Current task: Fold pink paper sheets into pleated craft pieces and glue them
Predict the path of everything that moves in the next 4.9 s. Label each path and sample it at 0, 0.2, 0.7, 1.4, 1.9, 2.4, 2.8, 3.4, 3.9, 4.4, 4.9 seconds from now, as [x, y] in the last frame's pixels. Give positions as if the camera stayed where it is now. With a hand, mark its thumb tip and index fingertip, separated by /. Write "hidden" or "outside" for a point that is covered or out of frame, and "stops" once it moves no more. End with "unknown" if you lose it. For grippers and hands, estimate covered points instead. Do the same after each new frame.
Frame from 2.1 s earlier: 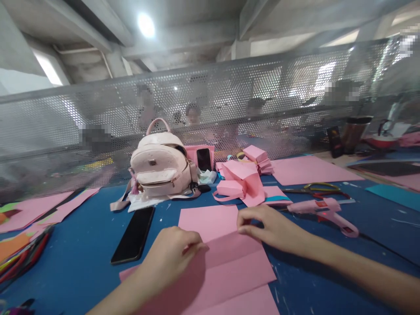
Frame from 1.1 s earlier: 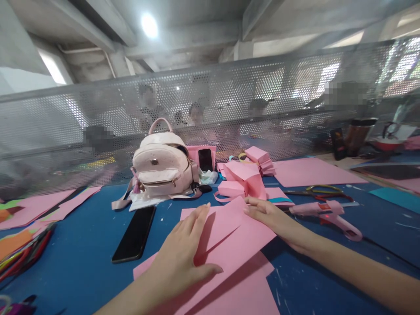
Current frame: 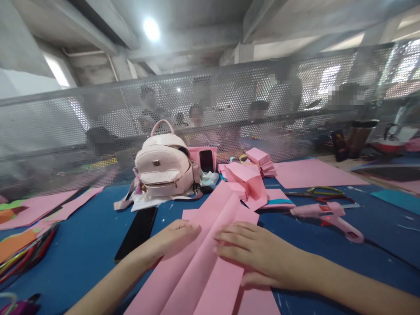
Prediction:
creased pink paper sheet: [200, 254] [201, 258] [202, 254] [216, 245] [209, 250] [208, 239] [208, 230] [207, 234] [204, 236] [202, 244] [202, 245]
left hand: [202, 225]/[199, 238] [205, 228]/[203, 242] [203, 223]/[202, 233] [204, 225]/[215, 232] [203, 225]/[210, 229] [187, 212]/[194, 210] [181, 201]/[187, 187] [182, 204]/[186, 182] [185, 206]/[191, 188] [191, 219]/[199, 203] [187, 217]/[197, 206]
right hand: [240, 287]/[216, 255] [242, 287]/[216, 263] [237, 295]/[234, 280] [237, 305]/[235, 280] [241, 281]/[246, 287] unknown

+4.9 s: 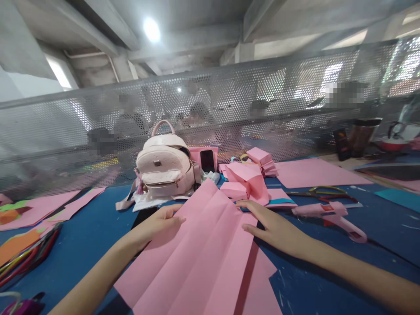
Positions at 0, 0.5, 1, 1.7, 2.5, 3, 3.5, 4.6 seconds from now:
creased pink paper sheet: [203, 245] [203, 232] [218, 237] [222, 243] [224, 238] [222, 238] [221, 253] [221, 251]
left hand: [189, 217]/[198, 206] [183, 200]/[188, 190] [196, 214]/[199, 209] [196, 228]/[201, 226] [196, 230]/[200, 233] [197, 232]/[202, 225] [206, 244]/[212, 239] [199, 240]/[201, 249]
right hand: [246, 226]/[237, 207] [245, 209]/[236, 195] [246, 221]/[237, 196] [249, 226]/[238, 216] [250, 223]/[239, 216] [255, 223]/[240, 221] [247, 242]/[257, 258] [246, 236]/[265, 253]

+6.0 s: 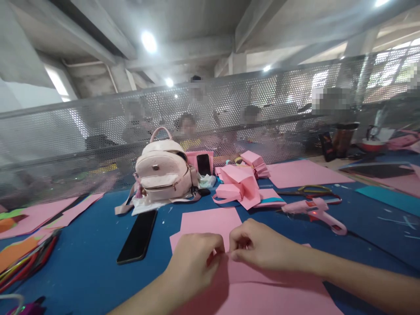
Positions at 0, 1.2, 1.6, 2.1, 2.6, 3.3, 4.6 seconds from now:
creased pink paper sheet: [243, 285] [242, 291] [230, 289] [229, 294] [240, 302] [237, 284] [229, 277]
left hand: [216, 256]/[221, 262] [211, 264]/[210, 280] [198, 270]/[184, 279] [184, 282]/[177, 301] [217, 271]/[217, 289] [189, 267]/[186, 287] [162, 243]/[161, 252]
right hand: [238, 256]/[239, 261] [240, 251]/[237, 257] [255, 243]/[257, 251] [267, 223]/[265, 228] [237, 261]/[235, 270] [257, 233]/[266, 242] [273, 224]/[279, 230]

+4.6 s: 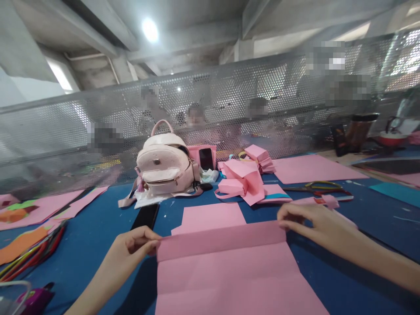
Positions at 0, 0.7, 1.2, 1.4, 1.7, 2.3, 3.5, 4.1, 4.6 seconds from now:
creased pink paper sheet: [230, 274] [232, 281] [233, 265] [232, 256] [231, 252] [232, 255] [231, 255] [236, 260] [233, 270]
left hand: [161, 238]/[161, 246] [208, 260]/[221, 241] [215, 252]/[226, 239] [217, 261]/[225, 238] [213, 257]/[225, 237] [209, 254]/[225, 238] [211, 253]/[223, 234] [199, 240]/[214, 232] [230, 287]/[229, 248]
right hand: [278, 222]/[285, 228] [251, 263]/[236, 239] [247, 253]/[232, 238] stops

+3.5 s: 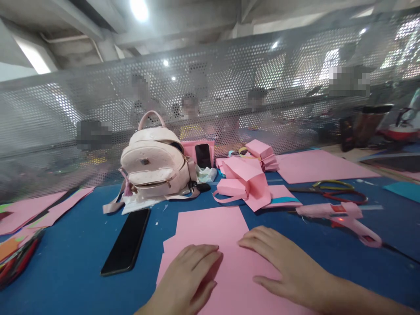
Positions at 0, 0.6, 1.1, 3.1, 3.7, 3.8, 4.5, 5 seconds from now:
creased pink paper sheet: [235, 284] [243, 298] [238, 307] [227, 291] [229, 294] [232, 294] [241, 295] [242, 298]
left hand: [210, 281]/[224, 255] [194, 265]/[213, 254] outside/[231, 274] unknown
right hand: [255, 281]/[239, 248] [266, 254]/[263, 261] outside/[233, 267] [258, 298]/[234, 256] [256, 300]/[233, 259] [256, 304]/[232, 260] [259, 312]/[262, 251] [273, 305]/[279, 248]

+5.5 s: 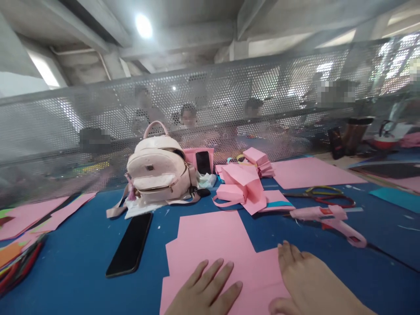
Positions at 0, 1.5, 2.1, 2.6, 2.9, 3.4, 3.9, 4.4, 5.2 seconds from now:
creased pink paper sheet: [241, 293] [234, 280] [234, 276] [234, 293] [226, 302] [231, 308] [224, 291] [224, 283] [220, 265]
left hand: outside/[240, 281] [231, 303]/[240, 278] [229, 292]/[241, 277] outside/[237, 283] unknown
right hand: [270, 298]/[275, 245] [260, 304]/[235, 253] [254, 298]/[232, 253] [256, 301]/[233, 253] [255, 300]/[232, 259] outside/[245, 311] [253, 269]/[247, 275] [256, 257]/[245, 258] [260, 283]/[249, 287]

